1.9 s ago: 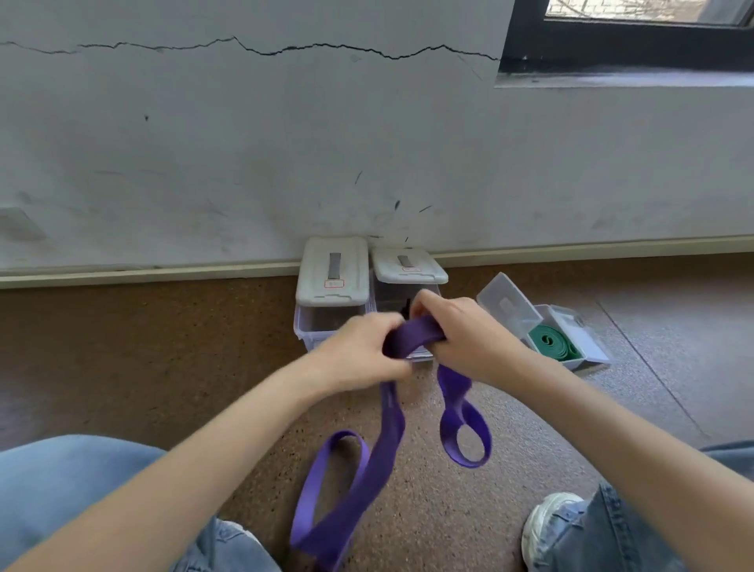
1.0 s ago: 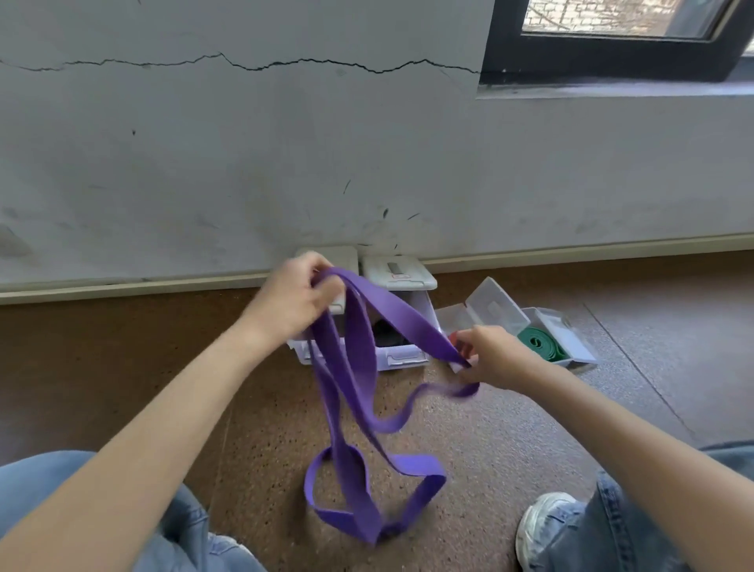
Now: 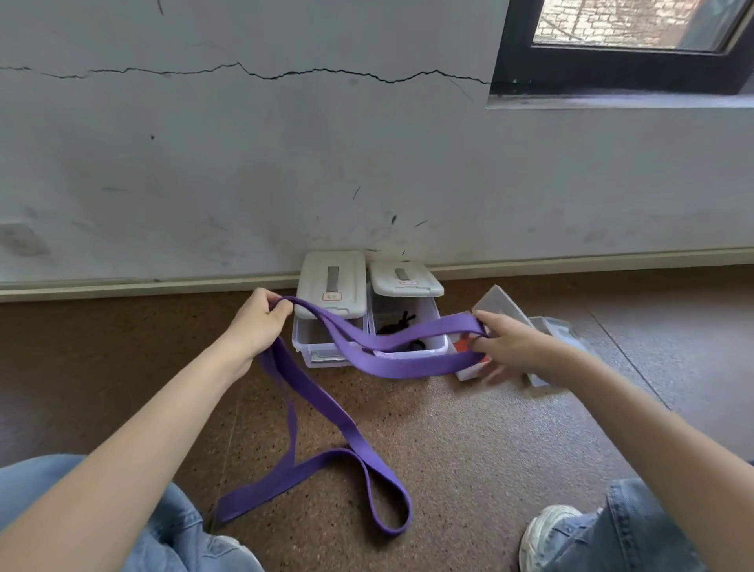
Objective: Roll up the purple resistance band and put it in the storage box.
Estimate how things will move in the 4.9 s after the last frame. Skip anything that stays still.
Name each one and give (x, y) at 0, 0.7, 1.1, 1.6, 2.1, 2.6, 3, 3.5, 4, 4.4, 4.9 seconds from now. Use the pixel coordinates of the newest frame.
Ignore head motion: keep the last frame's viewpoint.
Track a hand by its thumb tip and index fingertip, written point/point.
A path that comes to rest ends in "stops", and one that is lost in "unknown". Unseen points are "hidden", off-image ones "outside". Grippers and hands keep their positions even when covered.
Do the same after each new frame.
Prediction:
purple resistance band: (330, 366) (396, 430) (376, 418) (449, 385) (437, 407) (432, 413) (429, 422) (406, 401) (419, 406) (398, 359) (390, 339)
left hand: (285, 296)/(285, 299) (424, 346)/(418, 306) (406, 297)/(409, 278) (413, 291)/(410, 277) (424, 339)/(432, 320) (389, 308)/(398, 312) (402, 372)/(411, 340) (402, 323)/(404, 303) (393, 350)/(404, 321) (388, 308)/(400, 288) (385, 299)/(382, 271)
right hand: (460, 346)/(460, 345) (409, 364)/(402, 332) (387, 349)/(405, 310) (445, 297)/(440, 277) (407, 316)/(401, 301) (401, 332)/(390, 294) (405, 358)/(379, 339) (393, 328)/(406, 301) (402, 346)/(379, 314) (397, 315)/(412, 284) (394, 323)/(402, 294)

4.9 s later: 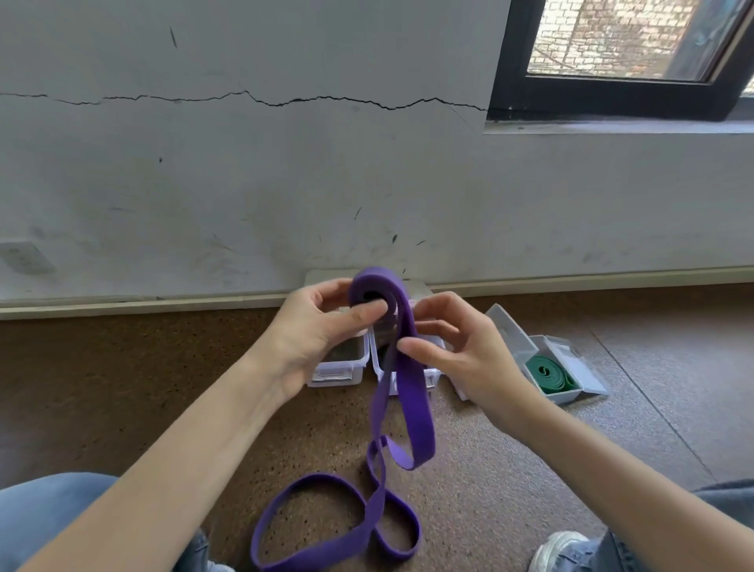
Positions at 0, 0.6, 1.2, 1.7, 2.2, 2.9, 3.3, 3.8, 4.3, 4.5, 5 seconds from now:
purple resistance band: (395, 360) (404, 362) (390, 346) (409, 363) (404, 364) (411, 368) (399, 334) (385, 323) (408, 359) (402, 342) (398, 352)
left hand: (390, 320)/(387, 292) (412, 336)/(411, 314) (393, 327)/(392, 303) (404, 361)/(406, 323) (406, 368)/(410, 328) (407, 367)/(408, 332) (396, 335)/(390, 307) (381, 311)/(386, 294) (402, 359)/(407, 324) (393, 338)/(395, 305) (401, 361)/(404, 320)
right hand: (399, 343)/(406, 315) (394, 350)/(416, 333) (401, 342)/(417, 311) (404, 347)/(395, 307) (410, 358)/(408, 322) (401, 346)/(390, 314) (408, 329)/(422, 300) (410, 336)/(426, 308) (409, 332)/(397, 310) (415, 329)/(424, 286) (416, 347)/(413, 314)

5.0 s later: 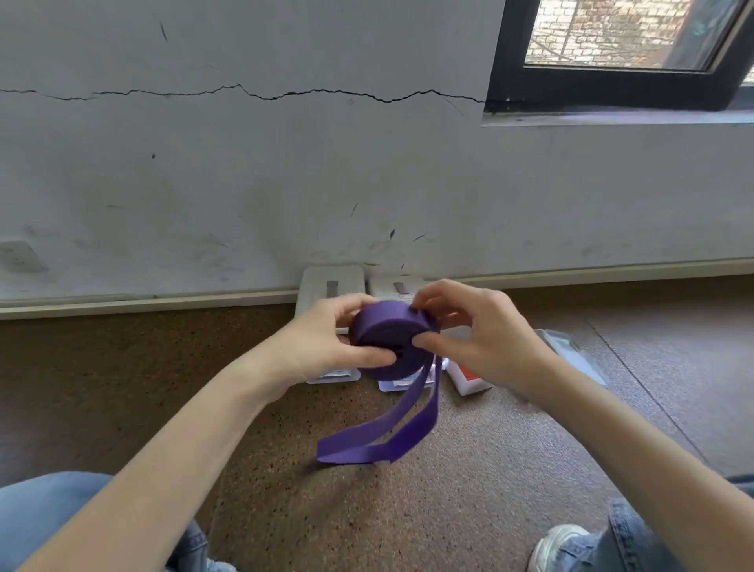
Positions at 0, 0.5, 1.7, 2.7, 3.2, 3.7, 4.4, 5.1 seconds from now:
purple resistance band: (395, 348) (385, 327) (411, 360) (387, 312) (399, 327) (402, 355) (397, 325) (398, 299)
left hand: (397, 358)/(400, 315) (381, 329)/(385, 300) (394, 359)/(399, 326) (371, 309)/(378, 290) (380, 332)/(388, 300) (387, 346)/(393, 312) (375, 310)/(388, 316) (382, 295)/(382, 292)
right hand: (412, 343)/(409, 309) (407, 336)/(419, 309) (412, 334)/(407, 301) (409, 332)/(428, 304) (430, 311)/(436, 286) (421, 331)/(415, 305) (477, 272)/(471, 269) (422, 301)/(431, 292)

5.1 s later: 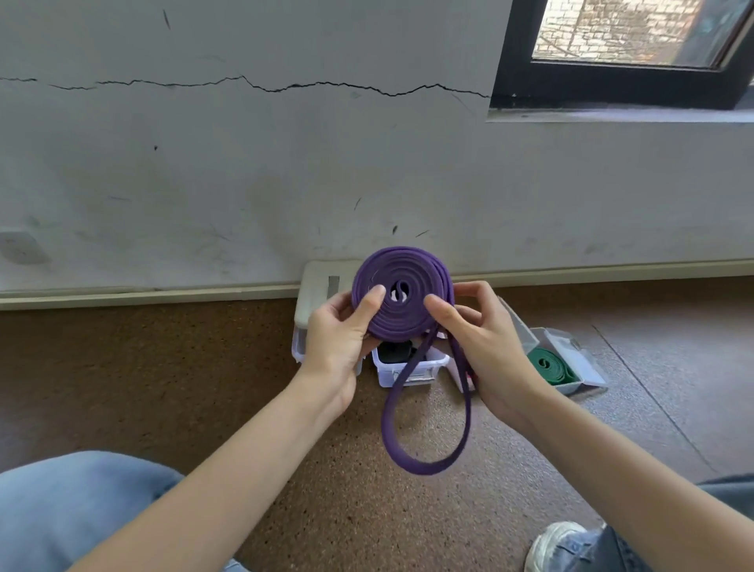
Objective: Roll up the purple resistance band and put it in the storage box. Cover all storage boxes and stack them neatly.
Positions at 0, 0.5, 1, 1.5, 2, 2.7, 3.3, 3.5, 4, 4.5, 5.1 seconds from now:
purple resistance band: (402, 295) (407, 353) (405, 395) (402, 381) (391, 394) (360, 339) (330, 343) (321, 354) (323, 372) (321, 363) hidden
large translucent purple storage box: (312, 342) (312, 342) (312, 342) (312, 342) (312, 342) (312, 342) (309, 320) (307, 316) (317, 330) stops
grey box lid with handle: (329, 289) (329, 289) (329, 289) (329, 289) (329, 289) (329, 289) (329, 289) (329, 289) (329, 289) (306, 274) (314, 290)
left hand: (385, 290)/(385, 287) (398, 324)/(398, 320) (396, 366)/(405, 367) (381, 354)/(388, 339) (381, 367)/(381, 369) (314, 346)/(314, 328) (313, 385)/(317, 377) (290, 367)/(290, 352) (295, 372)/(291, 350) (296, 300)/(290, 297) (301, 360)/(292, 346)
right hand: (426, 297)/(435, 288) (422, 324)/(417, 296) (417, 362)/(402, 338) (425, 341)/(403, 330) (380, 443)/(414, 352) (354, 358)/(373, 334) (329, 357)/(344, 338) (320, 374)/(333, 346) (340, 385)/(337, 354) (359, 308)/(361, 295) (361, 357)/(363, 341)

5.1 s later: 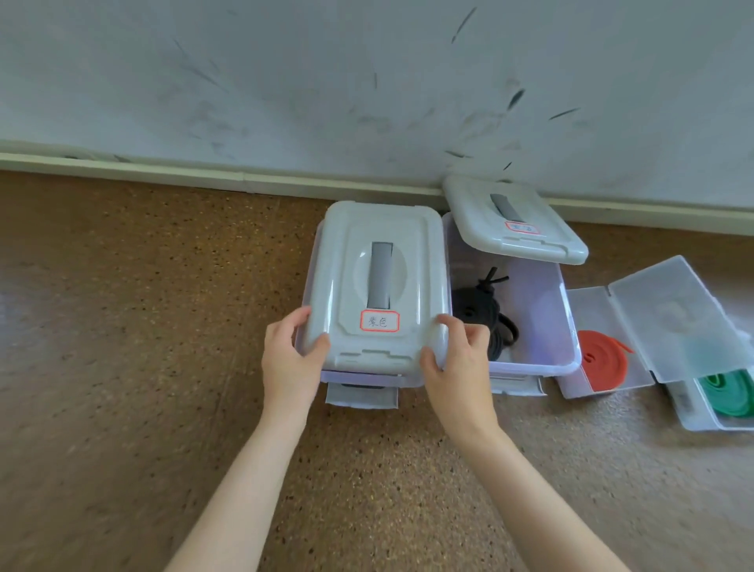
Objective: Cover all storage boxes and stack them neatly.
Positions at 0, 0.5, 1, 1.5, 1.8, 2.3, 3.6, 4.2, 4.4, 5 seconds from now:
grey box lid with handle: (379, 283) (378, 285) (368, 295) (369, 300) stops
grey box lid with handle: (512, 217) (512, 217) (512, 217) (512, 217) (512, 217) (512, 217) (512, 217) (521, 219) (530, 252) (517, 326)
left hand: (323, 331)/(309, 302) (319, 329)/(302, 303) (307, 345)/(299, 320) (312, 342)/(294, 319) (329, 353)/(322, 310) (329, 355)/(322, 313) (375, 293)/(369, 254) (472, 246)/(460, 238) (492, 262)/(472, 240) (484, 335)/(475, 287)
right hand: (428, 346)/(434, 314) (417, 333)/(436, 307) (414, 349)/(420, 309) (417, 354)/(421, 319) (379, 428)/(367, 331) (375, 393)/(366, 335) (421, 290)/(423, 259) (567, 246)/(572, 235) (587, 290)/(587, 272) (583, 374)/(574, 340)

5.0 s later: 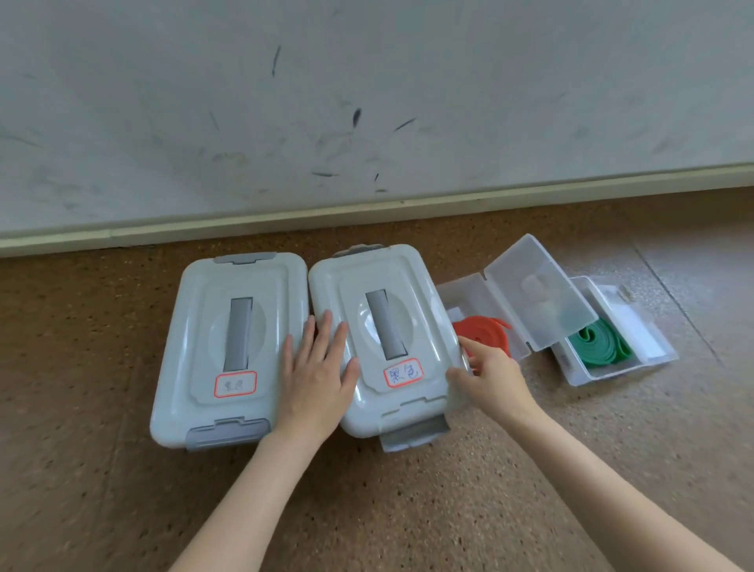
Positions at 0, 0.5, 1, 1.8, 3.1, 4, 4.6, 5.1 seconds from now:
large translucent purple storage box: (389, 360) (389, 360) (389, 360) (393, 354) (251, 294) (232, 298) stops
grey box lid with handle: (386, 334) (387, 334) (387, 334) (391, 333) (242, 253) (220, 250) stops
small clear hinged box with red band: (507, 313) (507, 313) (507, 313) (507, 313) (507, 313) (483, 321) (473, 320) (324, 253)
left hand: (353, 351)/(338, 305) (359, 356)/(342, 309) (350, 330)/(345, 294) (303, 405)/(262, 348) (148, 385)/(133, 372) (442, 326)/(457, 328) (457, 328)/(445, 328) (270, 235)/(242, 225)
right hand: (451, 365)/(444, 334) (412, 421)/(390, 351) (352, 272)/(366, 227) (430, 367)/(450, 351) (295, 296)/(331, 291) (501, 324)/(511, 299) (454, 366)/(483, 317) (331, 356)/(374, 219)

